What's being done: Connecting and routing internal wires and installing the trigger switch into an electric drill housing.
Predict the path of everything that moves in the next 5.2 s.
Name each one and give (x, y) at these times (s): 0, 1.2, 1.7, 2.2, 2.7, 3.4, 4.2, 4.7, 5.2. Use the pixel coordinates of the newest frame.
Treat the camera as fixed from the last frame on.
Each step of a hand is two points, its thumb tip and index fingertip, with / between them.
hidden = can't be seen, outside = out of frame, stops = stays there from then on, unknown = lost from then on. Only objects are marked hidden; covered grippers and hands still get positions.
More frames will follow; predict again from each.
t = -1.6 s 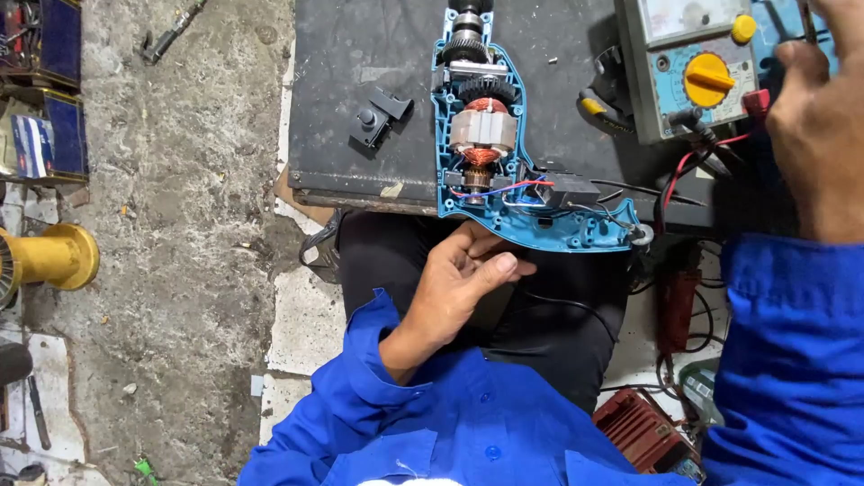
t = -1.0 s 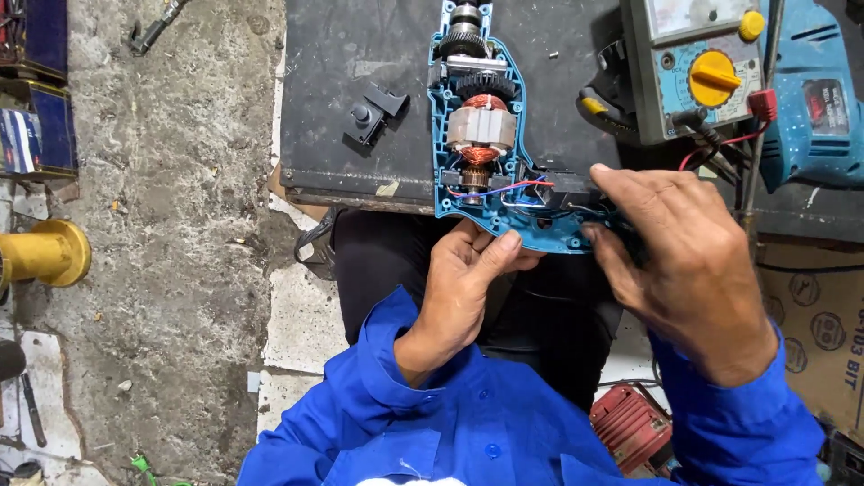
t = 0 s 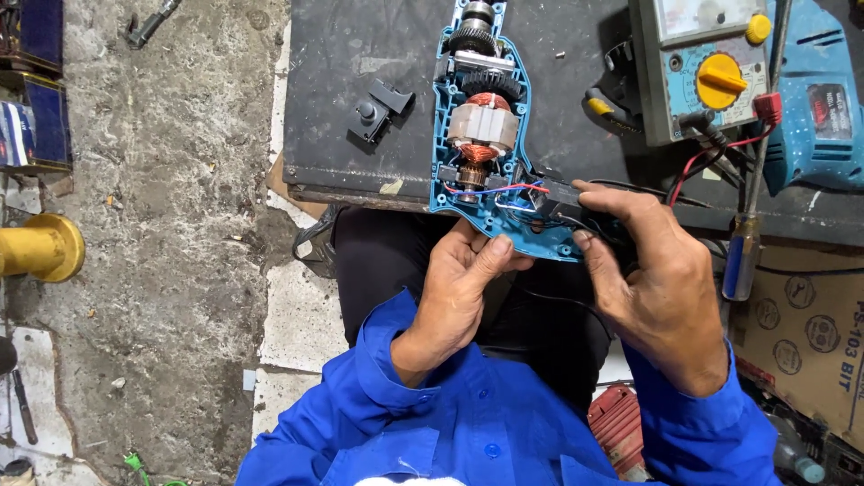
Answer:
black trigger switch with wires: (563, 203) (555, 212) (562, 210) (559, 219) (555, 224) (550, 227) (546, 224) (544, 228) (538, 229)
left hand: (506, 240)/(513, 215) (510, 243)/(516, 221) (534, 275)/(515, 262) (535, 257)/(523, 229) (537, 258)/(525, 241) (532, 256)/(525, 242) (499, 253)/(490, 251) (484, 230)/(504, 229) (485, 234)/(501, 220)
right hand: (584, 236)/(585, 196) (570, 248)/(572, 213) (580, 233)/(591, 222) (577, 237)/(586, 236) (571, 242)/(580, 240) (559, 257)/(572, 241) (556, 255)/(568, 244) (547, 255)/(550, 216) (540, 258)/(540, 217)

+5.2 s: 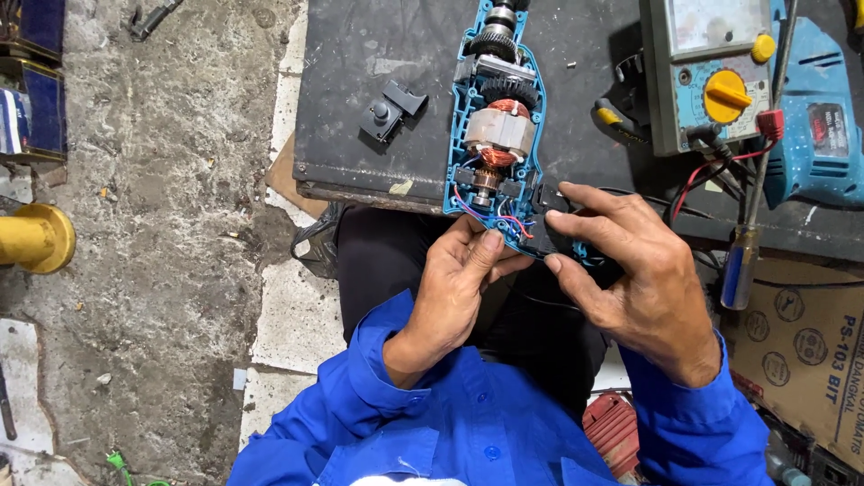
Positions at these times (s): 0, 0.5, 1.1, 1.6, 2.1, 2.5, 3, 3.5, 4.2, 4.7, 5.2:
open blue electric drill housing with motor: (494, 158) (494, 158) (493, 157) (494, 157) (493, 157) (493, 156) (496, 156) (496, 157) (488, 156) (464, 154) (459, 156)
black trigger switch with wires: (547, 231) (544, 231) (543, 230) (542, 230) (542, 229) (545, 235) (547, 240) (548, 241) (542, 241) (498, 246) (483, 247)
left hand: (496, 234)/(510, 221) (496, 234)/(513, 230) (496, 234)/(514, 229) (495, 234)/(516, 229) (516, 248)/(518, 226) (533, 242)/(520, 221) (536, 242)/(522, 228) (544, 239)/(517, 231) (531, 241)/(514, 231) (488, 238)/(487, 228) (480, 242)/(475, 222)
right hand: (550, 259)/(552, 218) (548, 258)/(549, 220) (547, 260)/(549, 219) (545, 258)/(550, 222) (543, 266)/(546, 223) (563, 291)/(575, 219) (591, 269)/(604, 258) (599, 267)/(581, 267) (561, 277)/(584, 229) (519, 283)/(550, 241) (493, 284)/(527, 251)

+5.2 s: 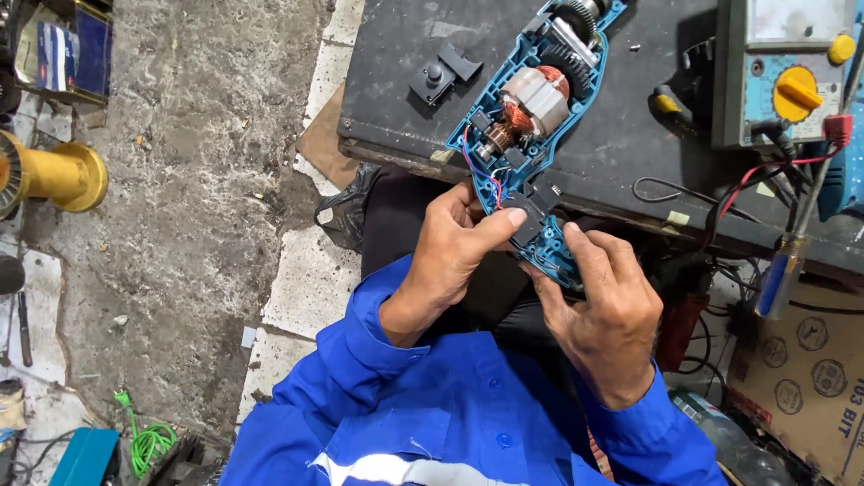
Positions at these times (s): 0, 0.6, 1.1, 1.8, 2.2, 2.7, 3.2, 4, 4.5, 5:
open blue electric drill housing with motor: (513, 124) (511, 122) (508, 123) (503, 128) (506, 129) (511, 120) (511, 117) (507, 124) (515, 131) (535, 132)
black trigger switch with wires: (524, 220) (518, 218) (518, 220) (513, 227) (518, 226) (514, 215) (503, 204) (537, 212) (542, 222) (560, 231)
left hand: (522, 214)/(517, 196) (522, 210)/(522, 211) (521, 204)/(515, 216) (516, 209)/(514, 220) (521, 208)/(513, 221) (517, 202)/(517, 206) (499, 187)/(508, 198) (531, 195)/(546, 197) (542, 209)/(545, 216) (560, 216)/(559, 215)
right hand: (528, 259)/(570, 228) (523, 261)/(567, 228) (520, 266)/(564, 232) (511, 274)/(558, 235) (518, 276)/(565, 234) (548, 273)/(571, 254) (552, 270)/(581, 254) (573, 283)/(625, 242) (573, 291)/(606, 266) (595, 279)/(617, 258)

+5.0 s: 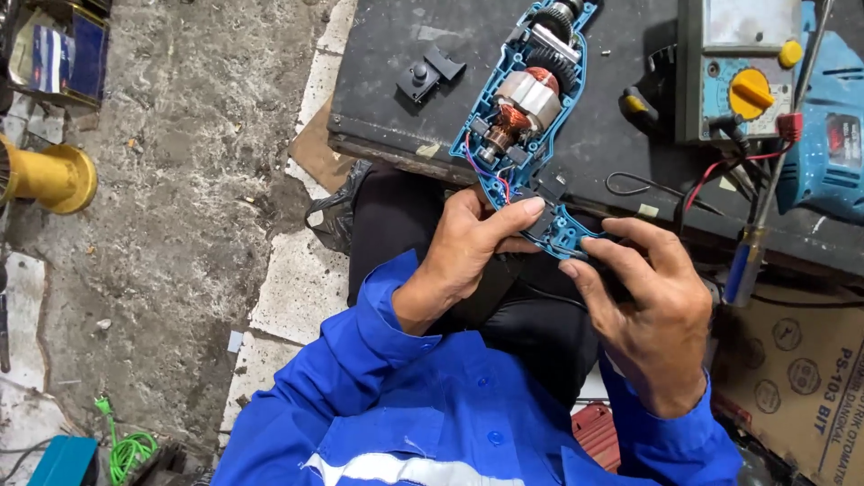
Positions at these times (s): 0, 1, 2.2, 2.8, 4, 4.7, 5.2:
left hand: (536, 202)/(536, 203) (525, 216)/(543, 208) (518, 207)/(544, 199) (519, 197)/(537, 197) (536, 212)/(562, 209) (520, 218)/(549, 220) (526, 209)/(553, 219)
right hand: (568, 261)/(589, 240) (579, 237)/(586, 223) (574, 231)/(559, 238) (558, 237)/(542, 244) (564, 236)/(551, 238) (568, 227)/(569, 238) (576, 228)/(575, 235)

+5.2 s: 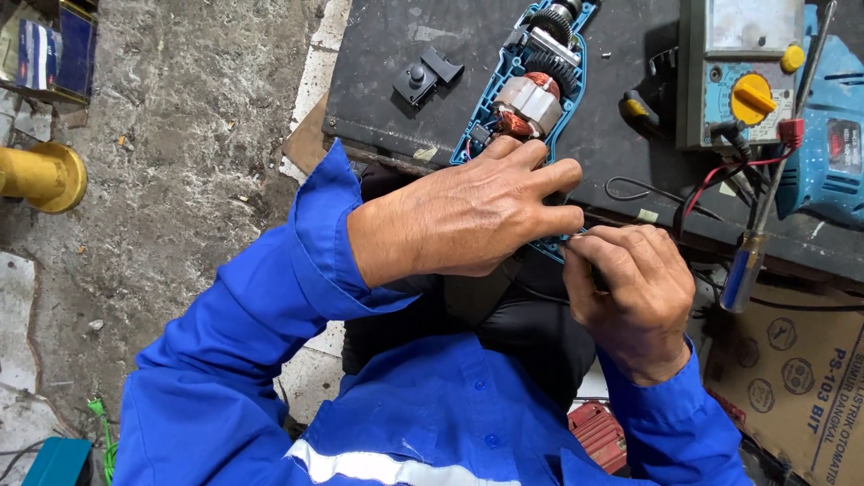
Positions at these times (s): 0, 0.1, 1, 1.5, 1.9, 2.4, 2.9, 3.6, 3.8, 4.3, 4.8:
black trigger switch with wires: hidden hidden hidden hidden hidden hidden hidden hidden (556, 181) (537, 209) (534, 209)
left hand: (526, 217)/(554, 227) (527, 216)/(555, 228) (515, 217)/(560, 224) (537, 229)/(559, 223) (541, 224)/(562, 226) (542, 216)/(558, 220) (554, 215)/(570, 214) (545, 210)/(571, 198) (536, 218)/(567, 201) (486, 236)/(479, 226) (500, 226)/(512, 215)
right hand: (577, 236)/(576, 244) (578, 235)/(578, 245) (575, 240)/(580, 242) (573, 241)/(580, 240) (560, 249)/(579, 248) (582, 269)/(594, 242) (589, 276)/(597, 253) (546, 241)/(556, 211) (543, 233)/(553, 211) (532, 232)/(542, 224) (534, 234)/(537, 226)

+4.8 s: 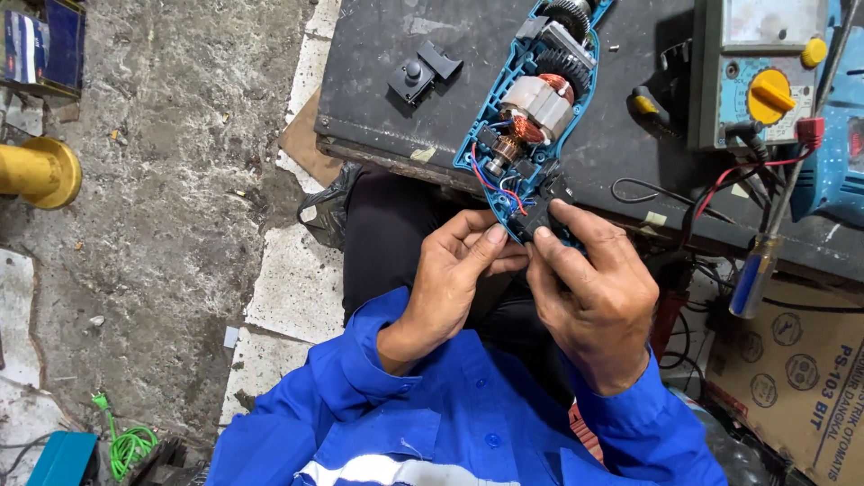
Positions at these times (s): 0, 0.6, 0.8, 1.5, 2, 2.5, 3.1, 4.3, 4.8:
black trigger switch with wires: (537, 216) (533, 217) (533, 216) (530, 213) (535, 214) (529, 209) (536, 208) (551, 203) (554, 198)
left hand: (502, 233)/(514, 220) (506, 234)/(514, 211) (505, 225)/(519, 203) (507, 223)/(527, 216) (503, 229)/(529, 222) (511, 233)/(524, 211) (516, 231)/(528, 207) (524, 230)/(529, 211) (532, 243)/(528, 211)
right hand: (538, 242)/(540, 235) (538, 241)/(536, 236) (535, 241)/(536, 236) (537, 237)/(537, 232) (537, 237)/(538, 234) (533, 234)/(532, 218) (543, 232)/(540, 218) (553, 231)/(546, 213) (555, 234)/(549, 209)

